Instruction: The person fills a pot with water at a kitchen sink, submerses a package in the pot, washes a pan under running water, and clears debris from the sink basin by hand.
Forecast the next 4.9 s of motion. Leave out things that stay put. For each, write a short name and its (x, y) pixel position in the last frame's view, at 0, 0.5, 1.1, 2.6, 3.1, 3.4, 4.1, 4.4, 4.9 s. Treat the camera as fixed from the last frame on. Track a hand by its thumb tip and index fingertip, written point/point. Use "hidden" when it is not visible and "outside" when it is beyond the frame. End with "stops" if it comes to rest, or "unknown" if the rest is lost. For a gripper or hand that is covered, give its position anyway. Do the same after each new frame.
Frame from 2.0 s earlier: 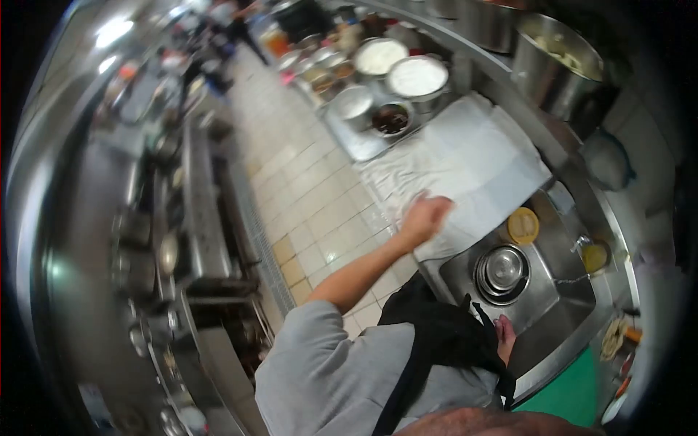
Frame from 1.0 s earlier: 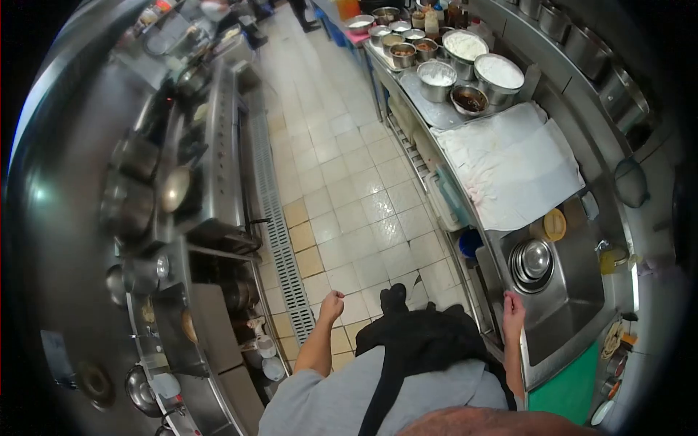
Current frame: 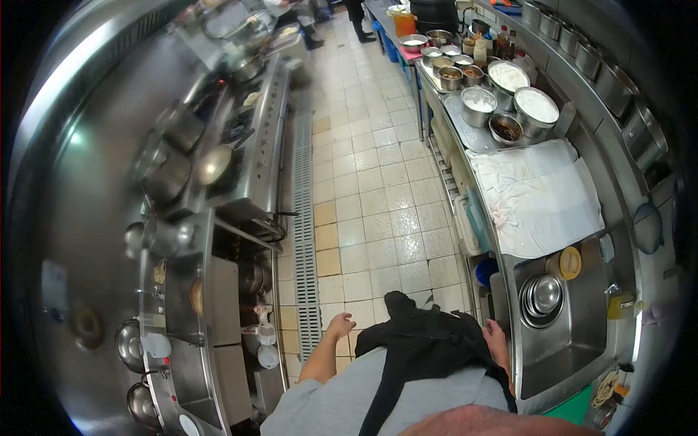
left hand: (354, 324)/(350, 316) (386, 258)/(393, 226) (391, 293)/(409, 258) (352, 297)/(346, 306) (358, 307)/(353, 300) (385, 282)/(382, 274) (396, 314)/(391, 315) (403, 325)/(400, 324) (387, 326)/(384, 322)
right hand: (484, 329)/(488, 320) (481, 325)/(485, 319) (482, 341)/(486, 334) (485, 337)/(498, 325) (485, 367)/(491, 362) (490, 381)/(492, 377) (537, 360)/(536, 357) (548, 349)/(557, 339) (545, 360)/(549, 353)

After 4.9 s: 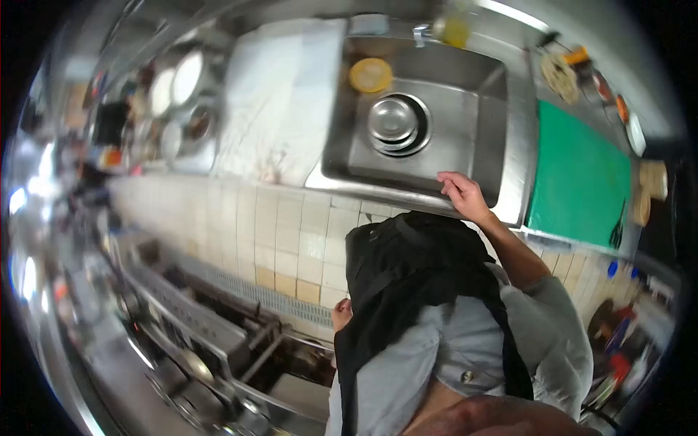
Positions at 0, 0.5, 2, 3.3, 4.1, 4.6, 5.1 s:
left hand: (348, 302)/(346, 300) (313, 236)/(314, 235) (470, 262)/(469, 255) (412, 362)/(418, 349) (326, 429)/(327, 432) (316, 419)/(313, 422) (319, 417)/(315, 419)
right hand: (446, 184)/(439, 176) (451, 215)/(451, 200) (387, 374)/(385, 377) (284, 328)/(280, 323) (274, 371)/(271, 365) (287, 375)/(286, 369) unknown

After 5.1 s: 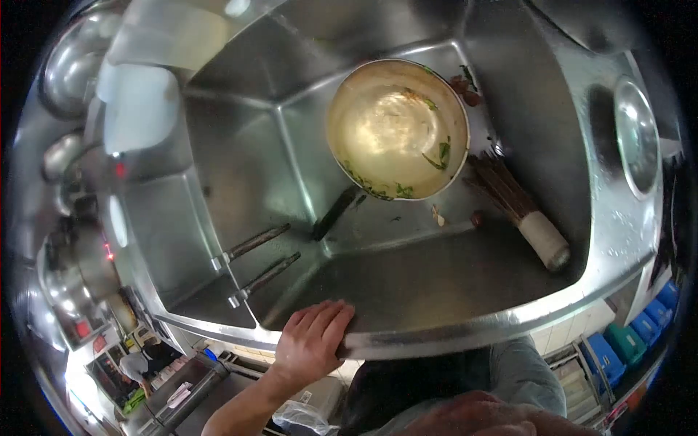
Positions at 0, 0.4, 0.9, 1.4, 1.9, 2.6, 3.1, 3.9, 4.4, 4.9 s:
steel stock pot: hidden hidden hidden hidden hidden hidden hidden (439, 309) (368, 378) (233, 432)
left hand: (343, 340)/(347, 307) (341, 335)/(347, 305) (340, 336)/(346, 308) (336, 335)/(338, 311) (332, 339)/(330, 318) (335, 333)/(340, 313) (335, 334)/(337, 313) (435, 403)/(431, 380) outside outside

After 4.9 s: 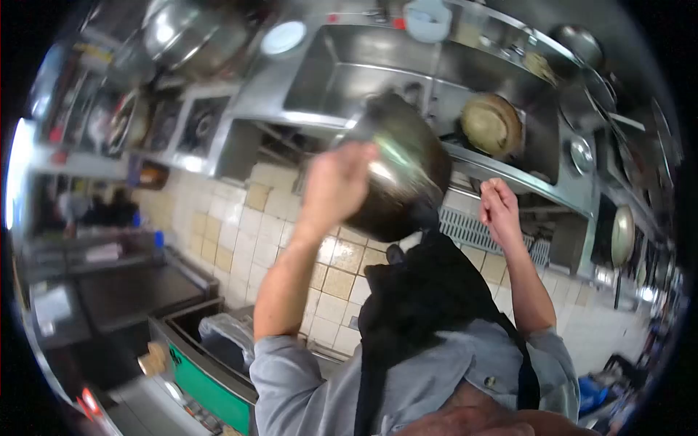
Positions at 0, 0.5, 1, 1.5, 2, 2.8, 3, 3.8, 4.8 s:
steel stock pot: (393, 166) (367, 52) (359, 43) (354, 73) (364, 66) (364, 66) (364, 66) (361, 69) (362, 78)
left hand: (371, 151)/(367, 158) (322, 34)/(334, 41) (317, 20)/(327, 30) (363, 58)/(359, 65) (372, 44)/(369, 41) (362, 15)/(373, 21) (362, 41)/(367, 46) (356, 87)/(354, 87) (333, 65)/(326, 65)
right hand: (486, 185)/(486, 192) (527, 134)/(524, 137) (480, 95)/(479, 99) (478, 107)/(475, 110) (455, 118)/(456, 124) (435, 124)/(437, 125) stops

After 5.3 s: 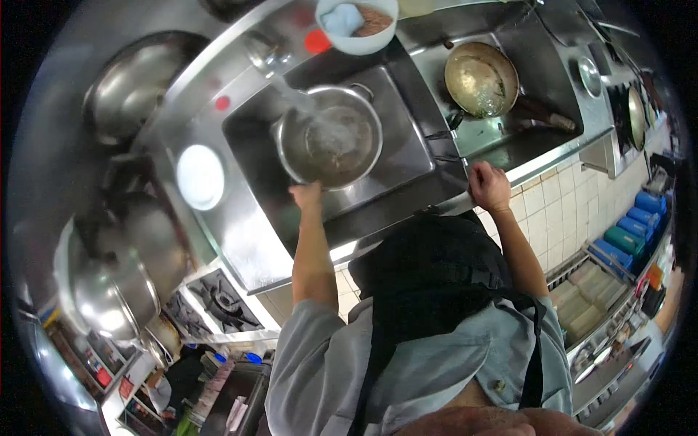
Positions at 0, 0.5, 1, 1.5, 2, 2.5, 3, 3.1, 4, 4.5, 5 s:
steel stock pot: (329, 137) (348, 125) (348, 128) (348, 128) (348, 128) (348, 128) (348, 128) (348, 128) hidden hidden hidden
left hand: (314, 185)/(297, 189) (321, 156)/(301, 151) (327, 129)/(326, 124) (328, 139)/(327, 133) (515, 157)/(511, 138) (590, 213)/(589, 201) (633, 208)/(630, 207) (637, 210)/(635, 208) (638, 185)/(635, 183) (629, 148)/(625, 146) (618, 145)/(616, 145)
right hand: (475, 172)/(477, 172) (478, 176)/(480, 175) (481, 179)/(484, 178) (517, 195)/(519, 194) (533, 259)/(535, 253) (546, 296)/(544, 293) (592, 284)/(591, 282) (600, 287)/(599, 286) (640, 260)/(639, 260) (646, 251)/(645, 250) (656, 238)/(656, 236)

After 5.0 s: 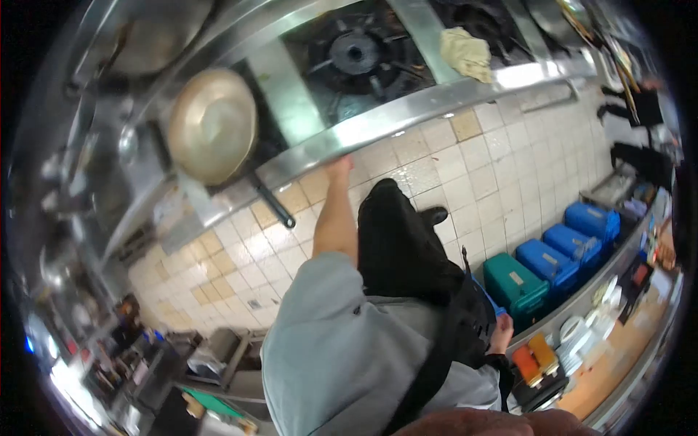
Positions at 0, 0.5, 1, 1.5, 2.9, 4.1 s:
white plastic package: hidden hidden (652, 195) (636, 232) (527, 99) (333, 326)
left hand: (347, 150)/(344, 152) (390, 155)/(384, 161) (457, 109)/(453, 114) (456, 111)/(454, 116) (391, 235)/(380, 244) (314, 362)/(307, 339)
right hand: (499, 318)/(503, 312) (618, 237)/(624, 236) (641, 220)/(648, 226) (632, 228)/(631, 227) (541, 109)/(534, 102) (342, 326)/(338, 316)

